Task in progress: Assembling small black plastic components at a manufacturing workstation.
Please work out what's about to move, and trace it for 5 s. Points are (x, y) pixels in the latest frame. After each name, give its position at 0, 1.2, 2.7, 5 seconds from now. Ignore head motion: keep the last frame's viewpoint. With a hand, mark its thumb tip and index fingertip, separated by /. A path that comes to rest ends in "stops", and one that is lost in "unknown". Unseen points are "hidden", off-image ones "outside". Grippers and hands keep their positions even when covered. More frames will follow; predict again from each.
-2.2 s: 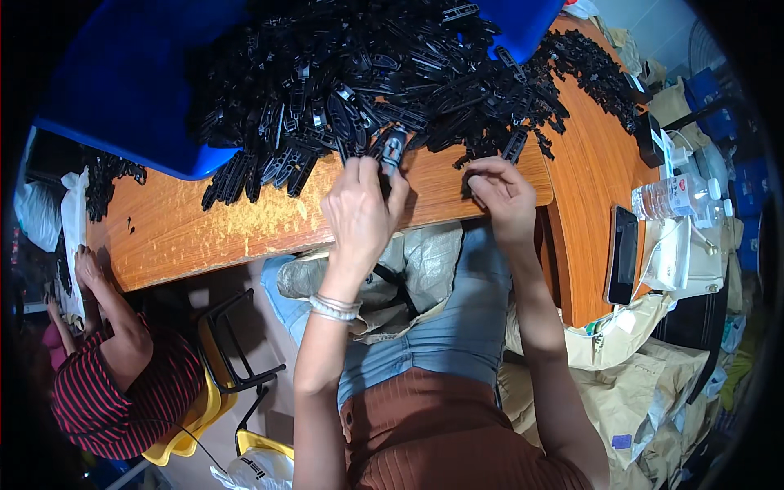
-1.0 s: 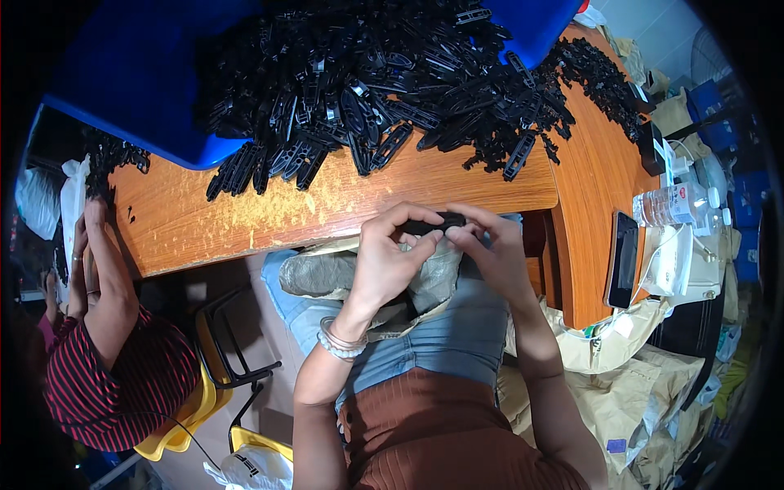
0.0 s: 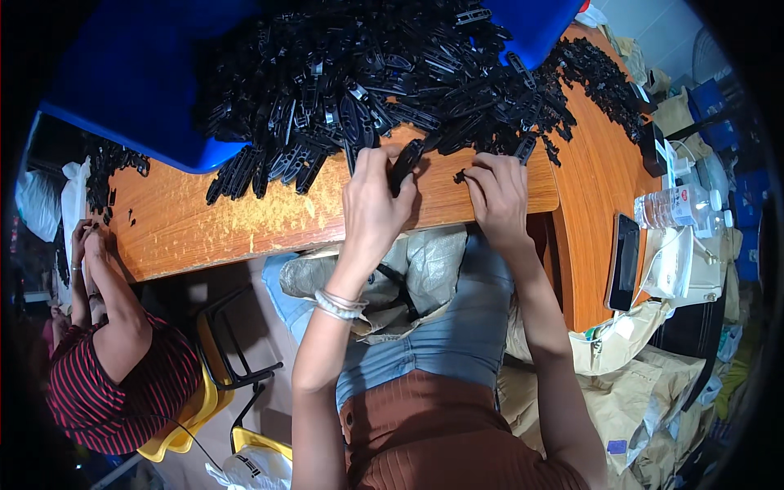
black oval plastic housing: (404, 167) (417, 213) hidden hidden
black oval plastic housing: hidden hidden (421, 172) (425, 242)
left hand: (402, 179)/(392, 154) (420, 221)/(419, 201) (415, 183)/(407, 175) (427, 245)/(431, 235)
right hand: (471, 177)/(472, 171) (446, 219)/(439, 201) (474, 192)/(467, 179) (446, 247)/(441, 229)

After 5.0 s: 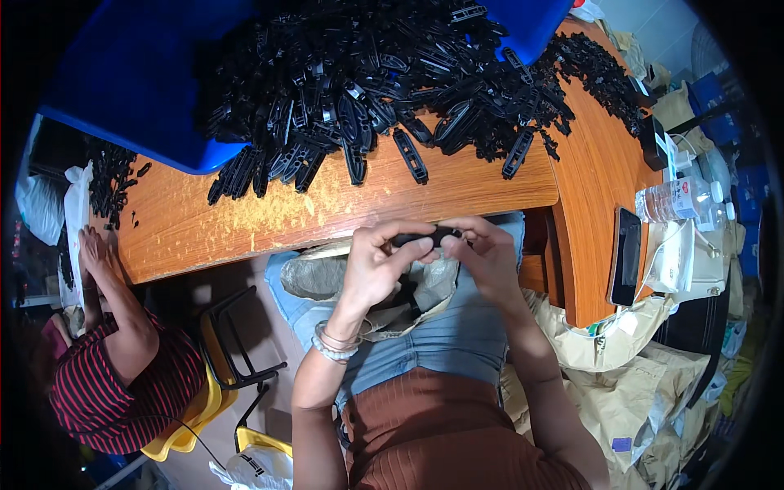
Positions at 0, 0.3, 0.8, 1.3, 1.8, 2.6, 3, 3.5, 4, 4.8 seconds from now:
black oval plastic housing: (410, 156) (410, 156) (405, 142) (400, 129) (423, 211) (414, 234) (413, 282) hidden hidden hidden
small black plastic insert: hidden hidden (467, 172) (454, 172) (475, 226) hidden hidden hidden hidden hidden
black oval plastic housing: hidden hidden hidden (420, 148) (420, 148) (420, 148) (420, 148) (423, 153) (430, 197) (430, 225)
small black plastic insert: hidden hidden hidden hidden hidden hidden hidden (473, 170) (466, 191) hidden
left hand: (426, 240)/(430, 231) (425, 205)/(419, 193) (448, 161)/(450, 134) (411, 150)/(398, 141) (445, 235)/(430, 200) (421, 246)/(418, 230) (402, 271)/(408, 261) (412, 176)/(414, 167) (417, 207)/(412, 192) (435, 236)/(432, 221)
right hand: (445, 243)/(441, 225) (479, 206)/(477, 195) (475, 178)/(476, 170) (467, 181)/(466, 170) (448, 214)/(450, 203) (441, 245)/(438, 220) (436, 281)/(427, 268) (476, 170)/(476, 163) (474, 184)/(464, 173) (456, 238)/(451, 220)

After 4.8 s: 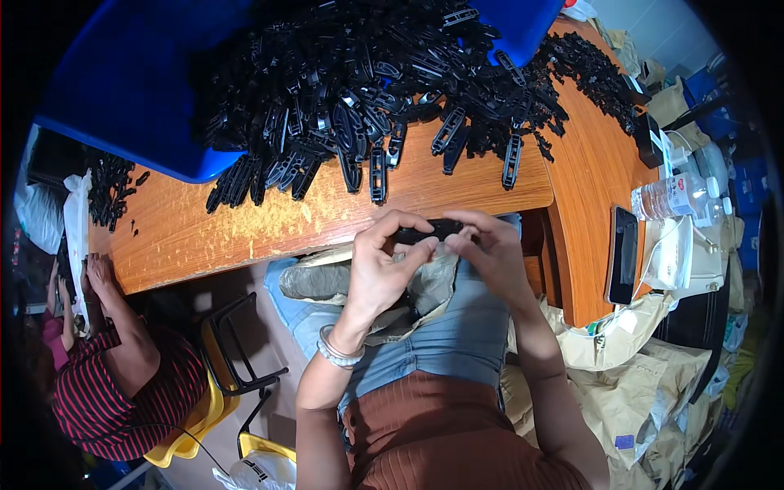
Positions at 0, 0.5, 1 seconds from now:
left hand: (433, 241)/(429, 226) (409, 287)/(406, 273) (535, 207)/(547, 188)
right hand: (453, 242)/(448, 225) (565, 172)/(556, 168) (541, 54)/(536, 43)

